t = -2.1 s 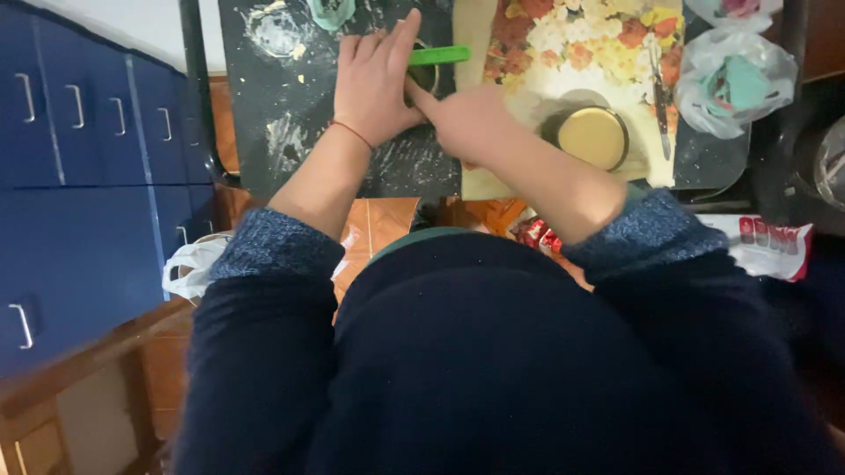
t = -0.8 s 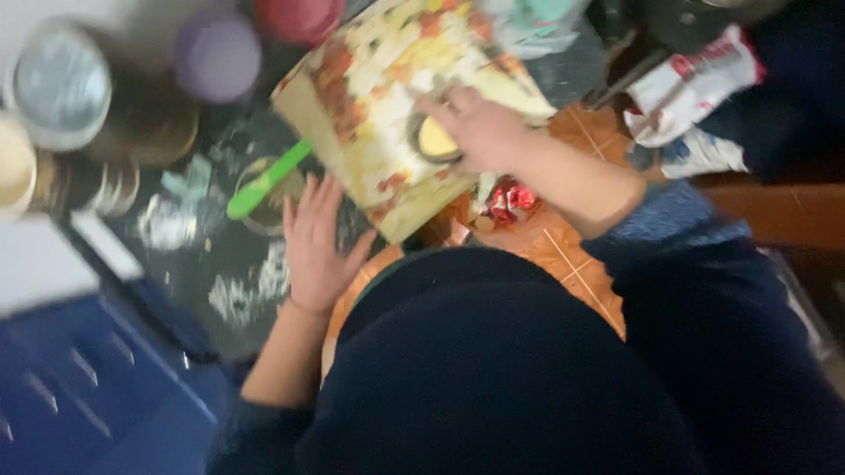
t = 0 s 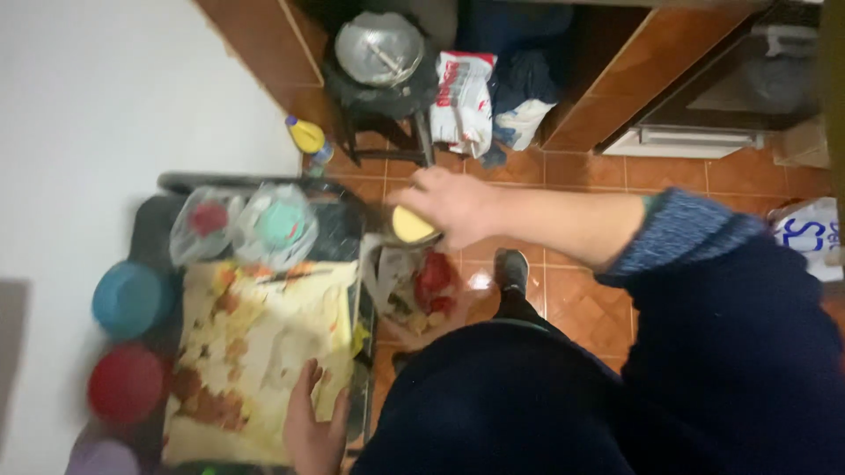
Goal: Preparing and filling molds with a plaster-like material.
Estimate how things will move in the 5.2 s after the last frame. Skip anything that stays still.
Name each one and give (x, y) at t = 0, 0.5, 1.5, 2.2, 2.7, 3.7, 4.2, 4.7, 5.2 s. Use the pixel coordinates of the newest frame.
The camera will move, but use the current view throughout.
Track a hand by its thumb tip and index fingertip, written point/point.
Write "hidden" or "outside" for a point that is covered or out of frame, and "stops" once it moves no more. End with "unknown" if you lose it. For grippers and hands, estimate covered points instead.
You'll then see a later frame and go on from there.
metal flask filled with yellow plaster: (415, 224) (538, 45) outside outside outside outside hidden hidden hidden
metal flask with pink denture: hidden outside outside outside outside outside outside (171, 313) (162, 360)
left hand: (342, 392)/(306, 364) (413, 246)/(389, 214) (394, 137)/(369, 110) (386, 109)/(362, 81) (385, 125)/(367, 97) (405, 171)/(384, 154) (410, 312)/(385, 316) (414, 430)/(400, 442) outside
right hand: (442, 251)/(390, 204) (547, 90)/(527, 18) outside outside unknown

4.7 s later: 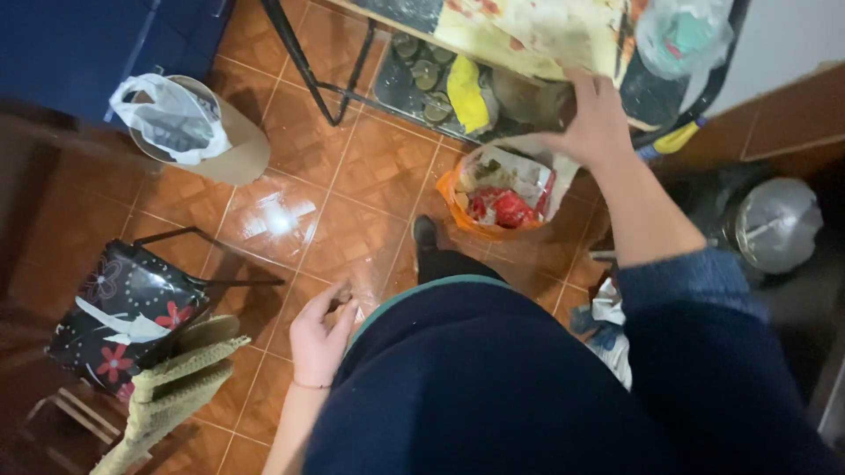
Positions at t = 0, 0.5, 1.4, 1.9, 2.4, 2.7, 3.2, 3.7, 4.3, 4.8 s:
metal flask with pink denture: (539, 98) (475, 50) (429, 17) stops
green spatula: hidden outside outside (420, 2) (458, 17) outside outside outside outside outside
left hand: (358, 305)/(347, 285) (242, 238)/(232, 224) outside outside outside outside outside outside outside outside
right hand: (544, 143)/(570, 70) (473, 92)/(488, 22) outside (402, 18)/(407, 26) (434, 44)/(434, 40) (429, 39)/(444, 27) outside outside outside outside

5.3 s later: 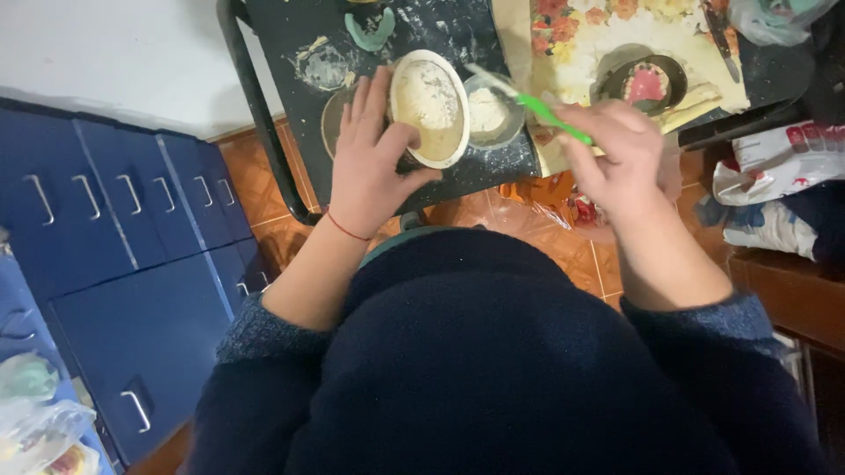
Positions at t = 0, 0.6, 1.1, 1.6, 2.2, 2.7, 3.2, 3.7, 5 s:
green spatula: (531, 104) (447, 138) (476, 132) (553, 95) (446, 119) (452, 153) (481, 131) (530, 109) (460, 147)
left hand: (434, 175)/(408, 141) (456, 182)/(438, 154) (453, 180)/(433, 148) (431, 164)/(397, 134) (442, 185)/(417, 150) (449, 193)/(433, 163) (448, 183)/(429, 151) (432, 163)/(399, 136) (446, 187)/(428, 152)
right hand: (546, 133)/(541, 120) (459, 136)/(451, 130) (499, 121)/(491, 122) (584, 95)/(576, 87) (475, 131)/(464, 123) (462, 147)/(453, 142) (507, 123)/(498, 123) (554, 115)/(551, 102) (455, 150)/(447, 139)

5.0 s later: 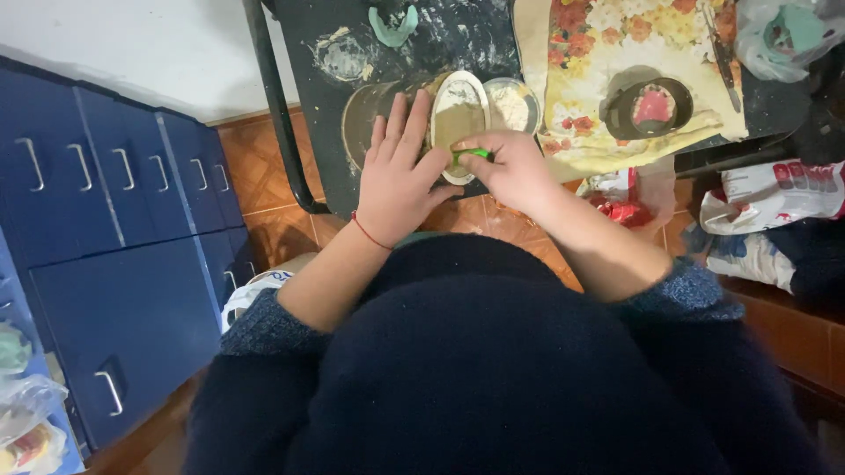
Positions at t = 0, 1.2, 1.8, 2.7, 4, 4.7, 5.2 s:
green spatula: (470, 156) (531, 126) (528, 125) (482, 132) stops
jar of yellow plaster powder: (420, 128) (414, 114) (383, 104) outside outside stops
purple plastic bowl: hidden hidden hidden outside (557, 78) (552, 82) (550, 80)
left hand: (456, 194)/(442, 157) (440, 172)/(408, 145) (399, 166)/(357, 136) outside (435, 150)/(433, 110) (439, 159)/(440, 120) (438, 159)/(439, 121)
right hand: (466, 158)/(459, 147) (545, 138)/(539, 124) (536, 130)/(544, 122) outside (555, 142)/(574, 124) (551, 143)/(570, 125) (549, 139)/(570, 124)

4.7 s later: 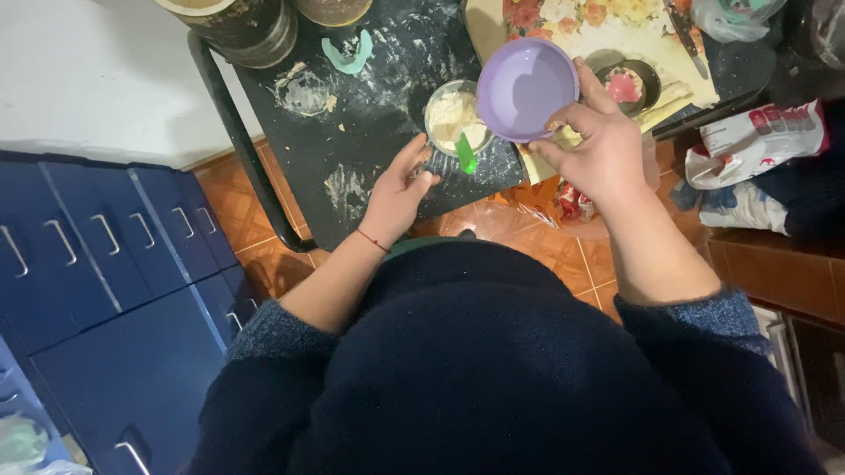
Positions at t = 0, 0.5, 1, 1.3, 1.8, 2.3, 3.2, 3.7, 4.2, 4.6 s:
green spatula: (465, 149) (465, 149) (465, 149) (465, 149) (465, 149) (465, 149) (502, 124) (481, 139) (482, 129) (493, 130)
purple plastic bowl: (527, 90) (525, 88) (523, 86) (524, 73) outside outside hidden hidden hidden hidden
left hand: (427, 176)/(422, 137) (427, 176)/(421, 138) (428, 179)/(422, 143) (425, 180)/(418, 144) (392, 200)/(390, 174) (386, 192)/(384, 170) (466, 181)/(453, 93) stops
right hand: (535, 146)/(551, 127) (532, 143)/(550, 126) (531, 143)/(548, 121) (537, 127)/(551, 112) outside (475, 13)/outside (501, 135)/(489, 119) (474, 148)/(463, 137) (472, 141)/(470, 131) (481, 139)/(478, 130)

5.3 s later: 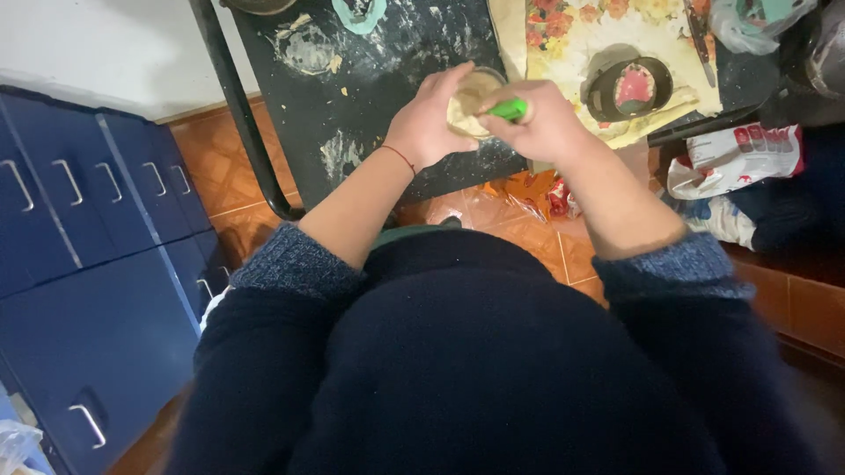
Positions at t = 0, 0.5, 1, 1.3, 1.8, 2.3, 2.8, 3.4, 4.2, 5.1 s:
green spatula: (502, 110) (501, 111) (505, 116) (500, 89) (510, 140) stops
purple plastic bowl: hidden hidden hidden hidden hidden hidden (556, 31) (550, 74) (551, 76) (558, 64)
left hand: (472, 150)/(468, 64) (470, 147)/(467, 65) (470, 148)/(468, 64) (470, 146)/(467, 67) (456, 175)/(451, 73) (402, 206)/(386, 160) (432, 188)/(427, 147) (448, 189)/(444, 144) stops
right hand: (485, 121)/(483, 112) (484, 123)/(483, 113) (489, 125)/(487, 115) (480, 102)/(483, 85) (525, 21)/outside outside (558, 97)/(578, 80) (548, 134)/(571, 116) (551, 135)/(571, 118) (560, 125)/(577, 114)

